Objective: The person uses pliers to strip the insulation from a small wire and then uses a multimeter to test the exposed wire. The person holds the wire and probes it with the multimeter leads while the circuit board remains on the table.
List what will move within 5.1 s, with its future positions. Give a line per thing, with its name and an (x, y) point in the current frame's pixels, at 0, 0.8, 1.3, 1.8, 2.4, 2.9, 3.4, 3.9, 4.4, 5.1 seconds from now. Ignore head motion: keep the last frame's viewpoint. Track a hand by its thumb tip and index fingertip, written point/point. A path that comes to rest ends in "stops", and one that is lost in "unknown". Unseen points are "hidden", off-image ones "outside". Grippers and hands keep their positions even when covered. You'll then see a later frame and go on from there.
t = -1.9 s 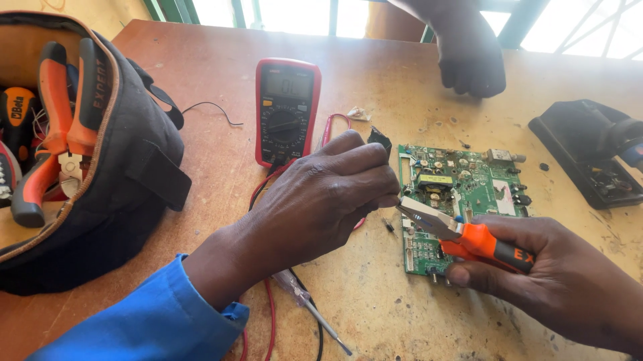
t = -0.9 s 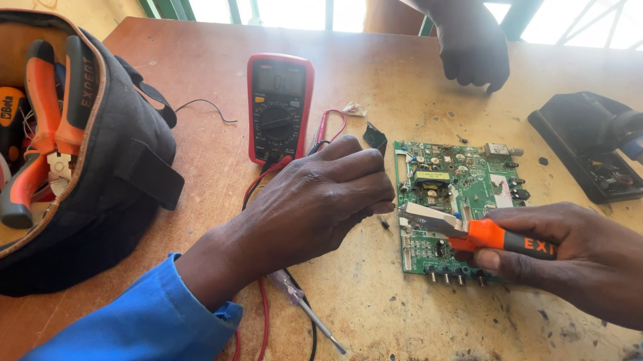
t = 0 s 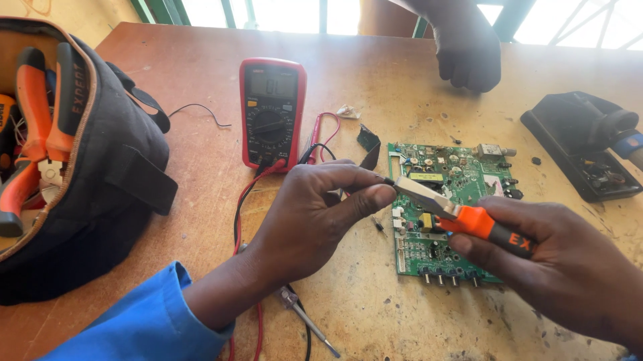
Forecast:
orange-handled combination pliers: (468, 220) (466, 213) (462, 224) (476, 234) (469, 230) (463, 234) (465, 235) (467, 233) (476, 242) (475, 235)
small black diode with wire leads: (389, 183) (374, 165) (389, 192) (388, 195) (388, 198) (391, 198) (392, 195) (391, 198) (394, 205) (393, 205)
left hand: (391, 193)/(397, 191) (374, 176)/(383, 186) (387, 197)/(384, 209) (377, 205)/(376, 216) (383, 188)/(379, 207) (384, 191)/(375, 209) (385, 191)/(373, 205) (385, 192)/(377, 203) (388, 195)/(376, 208) (384, 197)/(375, 209)
right hand: (456, 242)/(454, 251) (459, 238)/(437, 225) (459, 243)/(442, 253) (462, 257)/(477, 277) (457, 252)/(448, 264) (460, 253)/(453, 271) (460, 254)/(472, 276) (466, 251)/(458, 277) (468, 261)/(475, 286) (473, 260)/(458, 271)

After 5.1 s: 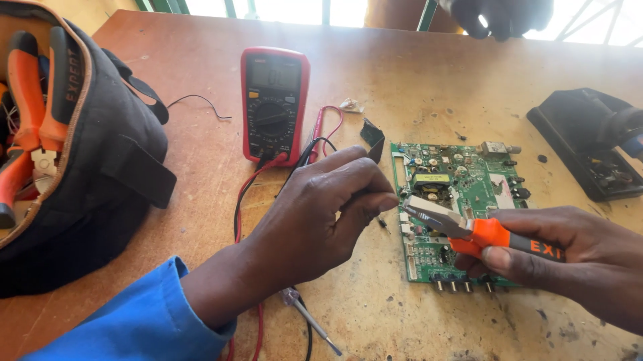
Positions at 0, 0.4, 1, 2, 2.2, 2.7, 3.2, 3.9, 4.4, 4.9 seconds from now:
orange-handled combination pliers: (482, 234) (479, 239) (484, 248) (477, 209) (477, 201) (474, 199) (535, 212) stops
small black diode with wire leads: (400, 202) (399, 209) (402, 220) (387, 243) (387, 243) (379, 222) (383, 215) (387, 207) stops
small black diode with wire leads: (382, 223) (382, 223) (382, 223) (382, 223) (382, 223) (382, 223) (390, 229) (396, 209) (411, 183) (411, 190)
left hand: (390, 193)/(381, 205) (395, 201)/(385, 209) (403, 217)/(382, 218) (382, 248)/(365, 246) (381, 250)/(368, 246) (370, 230)/(360, 229) (378, 215)/(369, 214) (387, 215)/(390, 203) (382, 211)/(402, 184) (388, 203)/(386, 199)
right hand: (478, 258)/(462, 270) (476, 256)/(470, 282) (468, 267)/(493, 294) (472, 232)/(484, 235) (472, 224)/(484, 217) (462, 219)/(482, 215) (395, 233)/(395, 229) (402, 214)/(409, 217) (422, 193)/(429, 191) (419, 203)/(434, 209)

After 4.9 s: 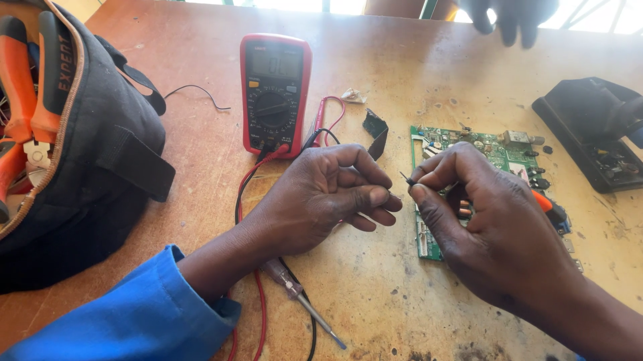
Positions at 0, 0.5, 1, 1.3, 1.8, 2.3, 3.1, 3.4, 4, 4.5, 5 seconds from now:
small black diode with wire leads: (410, 180) (408, 178) (387, 212) (392, 210) (393, 223) stops
black multimeter probe: (308, 141) (308, 141) (307, 147) (306, 150) (307, 149) hidden hidden hidden (300, 115) (260, 168) (266, 191)
red multimeter probe: (318, 128) (318, 128) (318, 128) (318, 128) (318, 128) (318, 128) (318, 128) (318, 128) (326, 150) (320, 150) (346, 85)
tangle of silver solder wire: (336, 169) (336, 169) (336, 169) (336, 169) (336, 169) (336, 169) (410, 137) hidden hidden hidden (428, 155)
left hand: (387, 194)/(384, 190) (388, 187)/(364, 191) (344, 153)/(341, 151) (307, 122)/(311, 117) (333, 140)/(341, 135) (310, 122)/(328, 120) (332, 163)/(316, 166) (309, 171)/(317, 167) (305, 130)/(280, 129) (271, 81)/(242, 110) (297, 116)/(268, 128)
right hand: (418, 194)/(434, 199) (413, 188)/(404, 170) (398, 217)/(386, 207) (404, 213)/(388, 206) (390, 200)/(390, 189) (338, 175)/(351, 183) (429, 131)/(423, 134) (397, 133)/(386, 130) (339, 138)/(325, 132) (331, 143)/(337, 145) (378, 77)/(367, 79)

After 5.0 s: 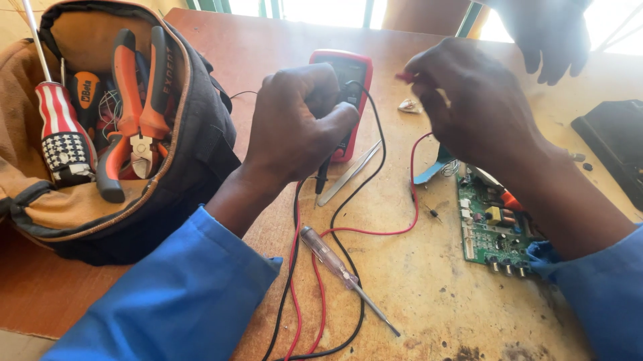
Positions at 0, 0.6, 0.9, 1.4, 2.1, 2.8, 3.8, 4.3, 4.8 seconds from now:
small black diode with wire leads: hidden hidden hidden hidden hidden hidden (545, 154) (548, 154) (490, 178)
black multimeter probe: (323, 172) (393, 119) (426, 125) (491, 91) hidden hidden (463, 150) (449, 180) (440, 203)
red multimeter probe: (410, 77) (490, 94) (466, 152) (539, 123) (591, 119) outside (610, 129) (566, 133) (523, 160)
clear-handled tester screwdriver: (348, 278) (348, 278) (348, 278) (348, 278) (350, 200) (370, 170) (377, 159) stops
curved black and blue strip: (436, 165) (436, 165) (436, 165) (436, 165) (436, 165) (436, 165) (442, 163) (432, 144) (432, 144)
left hand: (343, 110)/(317, 119) (397, 99)/(394, 96) (426, 135)/(426, 126) (353, 248)/(350, 230) (327, 210)/(322, 195) (359, 181)/(350, 168) (375, 210)/(424, 193) (386, 203)/(396, 163) (430, 211)/(425, 217)
right hand: (419, 78)/(408, 80) (428, 121)/(415, 103) (411, 168)/(399, 166) (480, 119)/(472, 145) outside/(623, 82) (545, 94)/(521, 124) (500, 150)/(490, 148) (479, 162)/(475, 173) (432, 189)/(438, 203)

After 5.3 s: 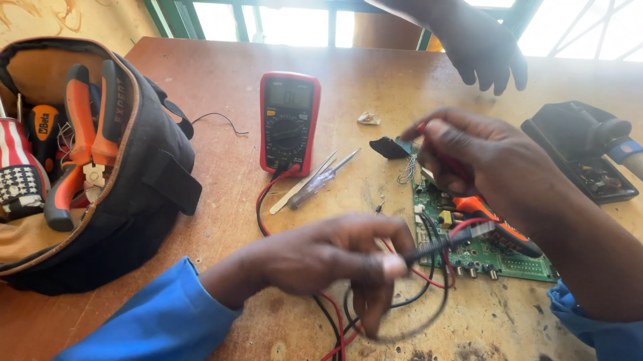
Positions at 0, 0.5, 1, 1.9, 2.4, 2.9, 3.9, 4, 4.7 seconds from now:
small black diode with wire leads: hidden hidden hidden (359, 228) (360, 234) (373, 188) (371, 175) stops
black multimeter probe: (442, 246) (418, 239) (391, 186) (354, 168) (346, 180) (350, 182) (353, 188) (351, 186) (356, 189)
red multimeter probe: (438, 148) hidden hidden (397, 185) (382, 219) (406, 188) (423, 170) (418, 170) (383, 205)
left hand: (402, 269)/(400, 277) (374, 281)/(384, 271) (379, 221)/(373, 216) (356, 173)/(358, 177) (346, 188)/(353, 188) (359, 179)/(356, 192) (368, 182)/(363, 189) (365, 180)/(360, 189) (366, 176)/(358, 187)
right hand: (430, 130)/(399, 144) (394, 206)/(414, 237) (413, 143)/(435, 199) (387, 197)/(390, 217) (364, 229)/(371, 230) (376, 192)/(381, 196) (383, 176)/(376, 173) (379, 179)/(374, 176) (380, 170)/(390, 215)

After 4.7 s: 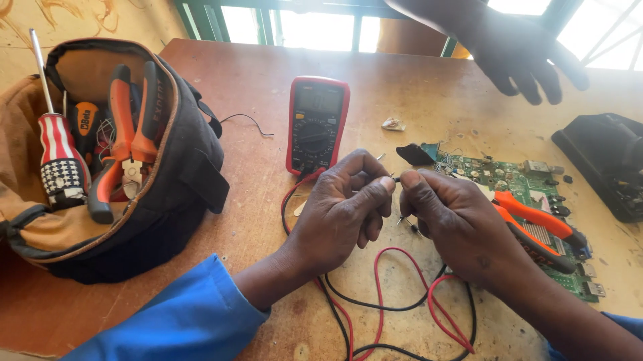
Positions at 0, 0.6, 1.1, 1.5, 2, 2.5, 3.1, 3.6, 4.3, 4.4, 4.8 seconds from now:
black multimeter probe: (380, 193) (379, 203) (372, 216) (370, 218) (370, 217) (375, 200) (376, 203) (366, 215) stops
red multimeter probe: (406, 211) (406, 211) (417, 201) (426, 192) (437, 181) (455, 176) (443, 186) (416, 183) (403, 212) (404, 212) hidden
right hand: (405, 174)/(412, 220) (412, 170)/(417, 225) (409, 173)/(424, 223) (409, 171)/(420, 221) (398, 179)/(401, 196) (412, 175)/(406, 179) (400, 191)/(401, 187) (417, 184)/(399, 203) (403, 180)/(409, 219) (404, 180)/(410, 220) (400, 186)/(409, 226)

